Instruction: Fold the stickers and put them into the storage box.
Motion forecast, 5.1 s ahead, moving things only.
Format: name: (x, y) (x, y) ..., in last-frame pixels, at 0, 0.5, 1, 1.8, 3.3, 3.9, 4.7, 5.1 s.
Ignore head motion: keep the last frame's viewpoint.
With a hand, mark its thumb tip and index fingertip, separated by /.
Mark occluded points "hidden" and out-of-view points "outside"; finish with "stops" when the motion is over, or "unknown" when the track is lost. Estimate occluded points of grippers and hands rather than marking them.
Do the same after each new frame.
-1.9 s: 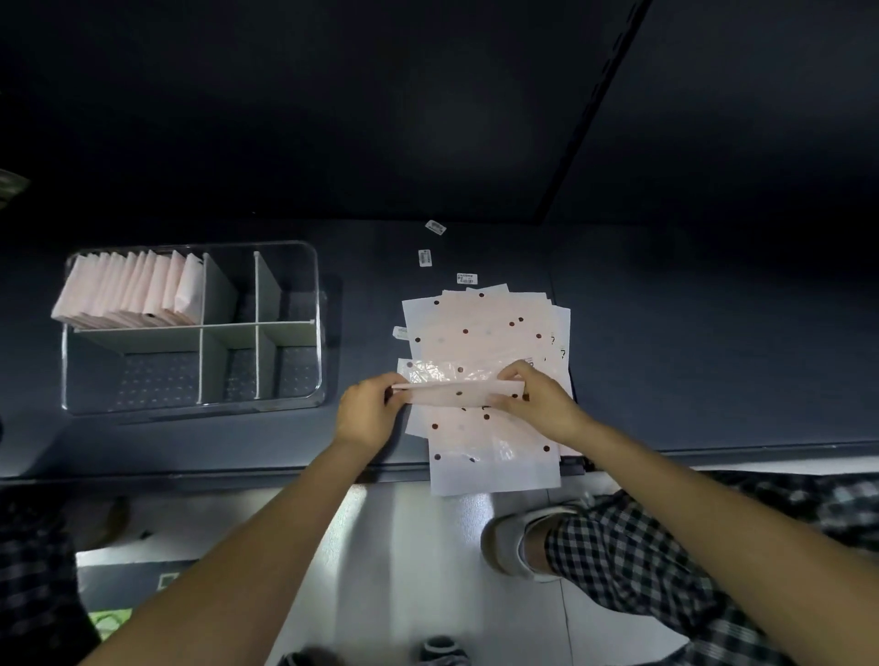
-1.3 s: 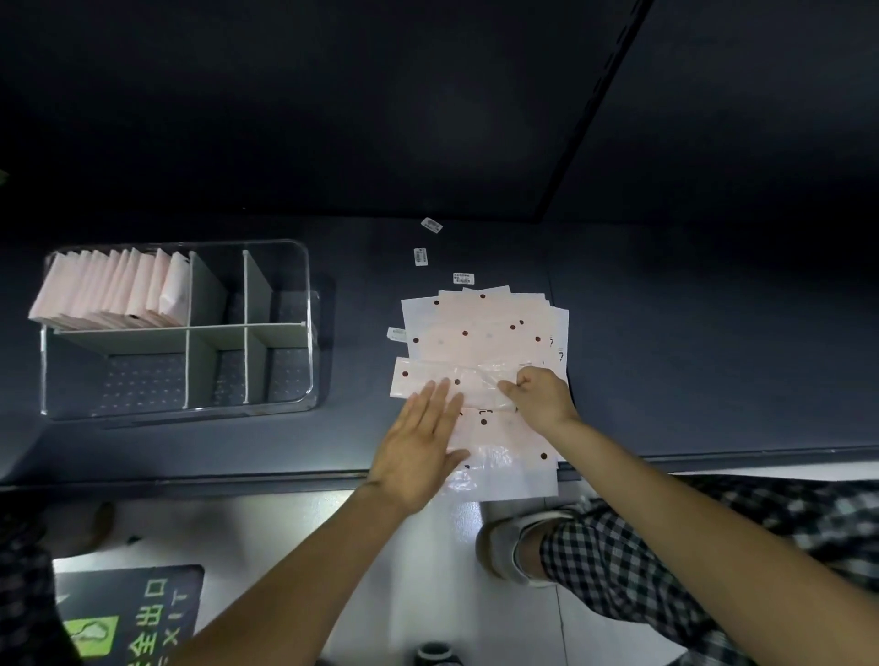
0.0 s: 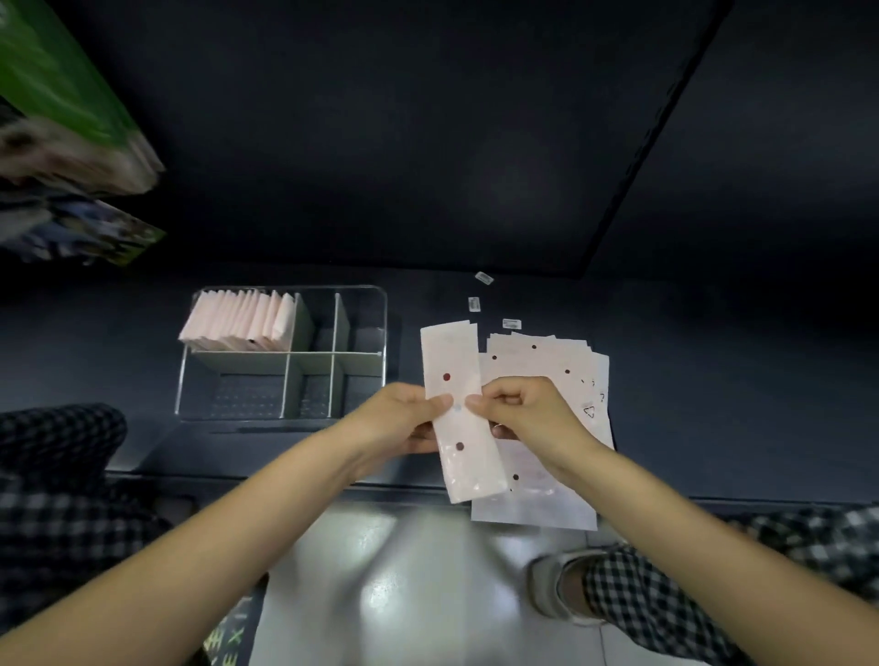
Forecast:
pink dotted plastic sheet: (461, 411) (452, 441) (434, 442) (453, 425) (296, 382) (303, 386) stops
pink dotted plastic sheet: (536, 464) (536, 464) (536, 464) (536, 464) (536, 464) (526, 442) (471, 454) (460, 438)
left hand: (450, 396)/(466, 410) (406, 407)/(420, 407) (399, 372)/(423, 390) (430, 433)/(430, 432) (281, 400)/(282, 400) (313, 406)/(312, 407) (443, 466)/(424, 485) (417, 429)/(414, 457)
right hand: (465, 398)/(471, 411) (460, 399)/(451, 392) (470, 408)/(453, 415) (468, 375)/(467, 395) (295, 407)/(296, 382) (523, 484)/(524, 424) (470, 458)/(470, 466) (507, 434)/(512, 438)

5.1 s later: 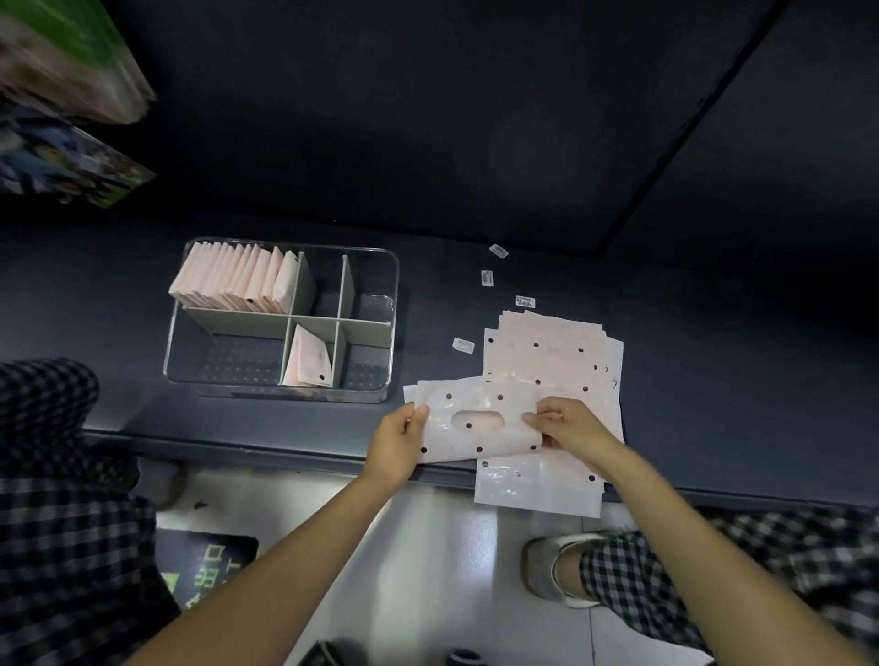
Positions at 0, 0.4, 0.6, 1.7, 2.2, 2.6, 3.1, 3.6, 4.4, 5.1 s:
pink dotted plastic sheet: (474, 419) (468, 417) (467, 417) (474, 421) (473, 420) (474, 419) (473, 411) (475, 407) (477, 395) (470, 398)
left hand: (424, 406)/(421, 435) (411, 414)/(396, 401) (466, 467)/(459, 422) (458, 507)/(466, 444) (459, 491)/(467, 440) (442, 459)/(444, 430) (428, 422)/(428, 421) (480, 449)/(471, 399) (452, 406)/(457, 413) (464, 392)/(458, 369)
right hand: (518, 417)/(522, 421) (511, 399)/(520, 416) (513, 398)/(523, 417) (524, 479)/(522, 432) (551, 483)/(536, 464) (544, 456)/(535, 452) (520, 420)/(528, 421) (516, 401)/(537, 417) (510, 362)/(523, 354) (483, 395)/(478, 379)

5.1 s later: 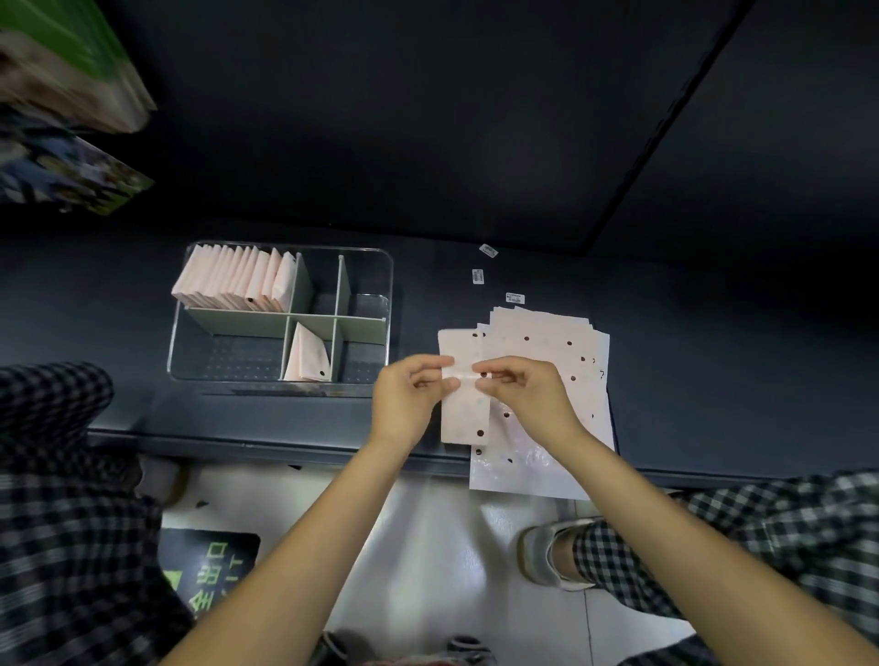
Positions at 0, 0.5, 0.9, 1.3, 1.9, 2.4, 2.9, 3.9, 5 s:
pink dotted plastic sheet: (463, 386) (462, 395) (438, 359) (349, 340) (318, 346) (300, 344) (303, 347) (317, 353) (317, 353)
pink dotted plastic sheet: (536, 419) (536, 419) (536, 419) (536, 419) (536, 419) (536, 419) (523, 417) (516, 435) (497, 421)
left hand: (457, 381)/(451, 359) (453, 376)/(449, 374) (416, 363)/(420, 364) (301, 355)/(279, 349) (302, 360)/(289, 359) (300, 358)/(284, 349) (301, 366)/(280, 350) (471, 451)/(482, 422) (487, 512)/(483, 451)
right hand: (476, 384)/(470, 368) (479, 367)/(475, 367) (444, 372)/(440, 383) (353, 346)/(366, 359) (325, 350)/(327, 350) (315, 346)/(295, 363) (463, 401)/(462, 375) (528, 438)/(539, 443) (540, 398)/(557, 409)

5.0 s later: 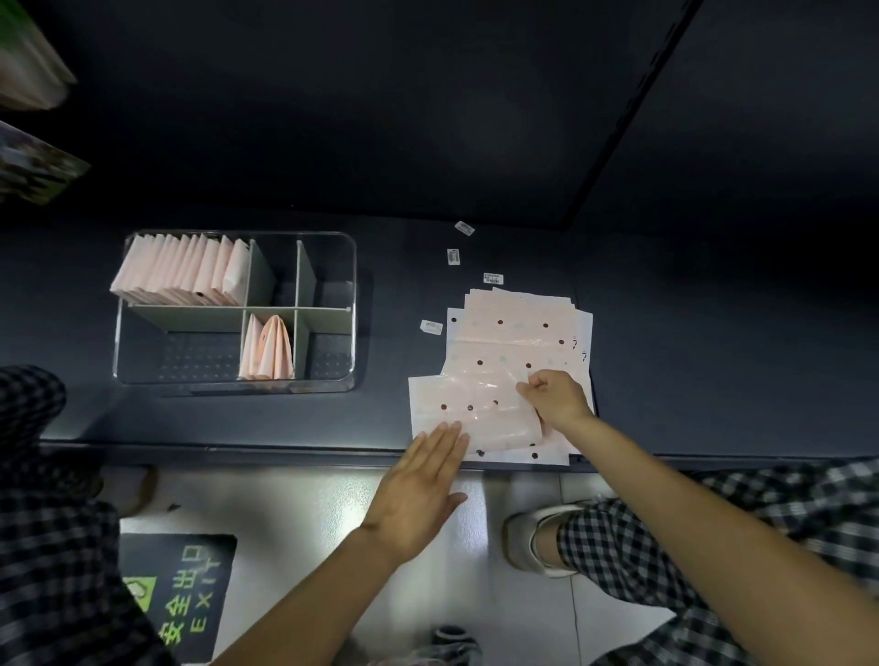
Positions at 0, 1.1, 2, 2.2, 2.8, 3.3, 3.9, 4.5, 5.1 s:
pink dotted plastic sheet: (475, 411) (474, 414) (476, 404) (475, 410) (471, 408) (470, 410) (430, 418) (425, 414) (425, 412)
left hand: (465, 506)/(460, 443) (415, 512)/(421, 456) (423, 428)/(426, 414) (421, 419)/(420, 418) (478, 451)/(479, 405) (481, 466)/(480, 411) (419, 467)/(429, 453) (413, 434)/(401, 413) (445, 492)/(440, 428)
right hand: (520, 384)/(537, 396) (522, 451)/(519, 419) (515, 418)/(515, 426) (506, 442)/(509, 425) (513, 400)/(541, 415) (505, 413)/(519, 395) (476, 420)/(472, 447) (442, 427)/(446, 420) (436, 399)/(431, 398)

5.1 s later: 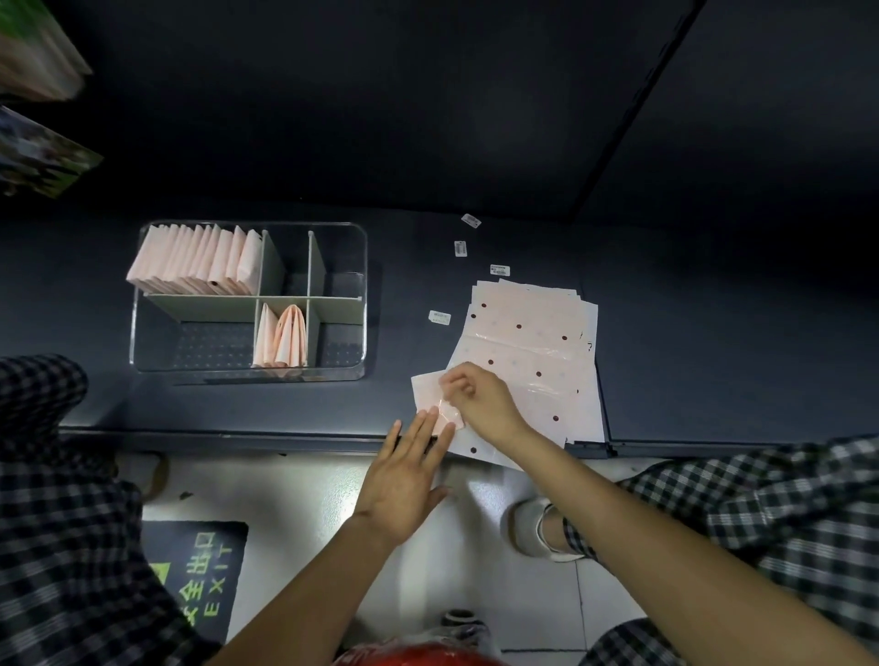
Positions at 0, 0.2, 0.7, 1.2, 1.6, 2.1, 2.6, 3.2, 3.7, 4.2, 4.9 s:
pink dotted plastic sheet: (290, 336) (290, 336) (290, 336) (290, 336) (290, 336) (289, 340) (275, 334) (272, 321) (277, 336) stops
pink dotted plastic sheet: (435, 400) (434, 406) (437, 401) (401, 384) (372, 362) (333, 322) (298, 326) (288, 326) (294, 335) stops
pink dotted plastic sheet: (514, 379) (514, 379) (514, 379) (514, 379) (514, 379) (514, 379) (514, 379) (514, 379) (510, 382) (512, 378) (485, 414)
left hand: (455, 478)/(450, 415) (454, 478)/(449, 414) (449, 455)/(449, 414) (387, 389)/(382, 377) (353, 352)/(357, 349) (254, 338)/(271, 314) (283, 340)/(278, 330) (273, 336)/(284, 331) (364, 334)/(370, 320) (435, 439)/(449, 394) (447, 409)/(444, 419)
right hand: (445, 387)/(441, 386) (431, 389)/(417, 387) (438, 376)/(433, 370) (424, 376)/(433, 372) (387, 358)/(389, 361) (345, 325)/(345, 329) (306, 325)/(307, 331) (287, 345)/(284, 357) (500, 448)/(512, 399) (526, 437)/(525, 439) (512, 406)/(506, 399)

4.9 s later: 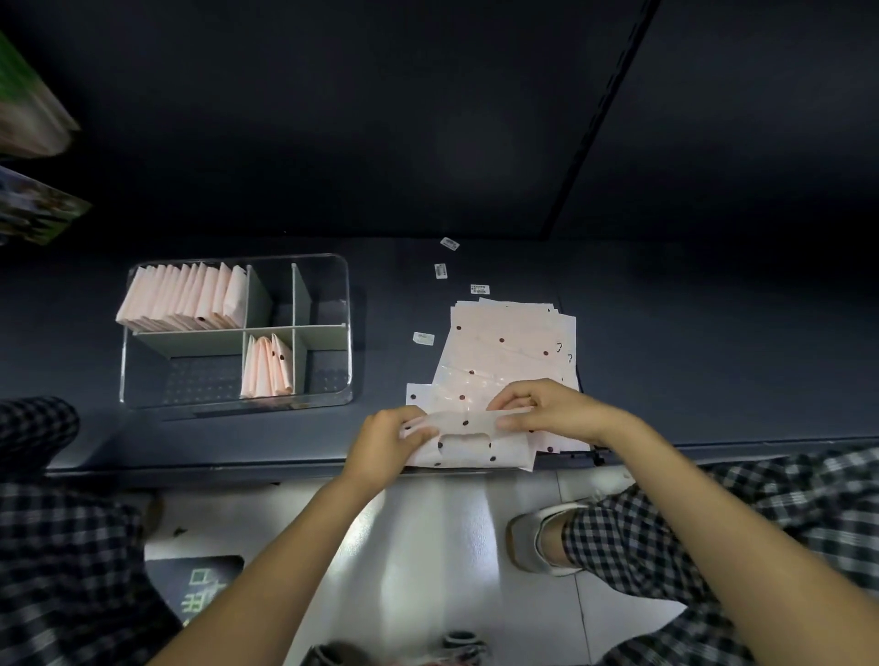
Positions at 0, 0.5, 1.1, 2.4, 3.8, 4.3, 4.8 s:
pink dotted plastic sheet: (470, 430) (469, 423) (464, 421) (460, 419) (450, 408) (432, 424) (411, 442)
left hand: (433, 427)/(430, 437) (450, 467)/(455, 431) (447, 504)/(454, 444) (420, 454)/(419, 424) (462, 470)/(461, 412) (430, 488)/(431, 443) (380, 481)/(406, 442)
right hand: (494, 421)/(489, 414) (490, 389)/(493, 395) (462, 435)/(463, 398) (486, 447)/(482, 451) (483, 405)/(492, 386) (454, 445)/(456, 434) (454, 461)/(426, 430)

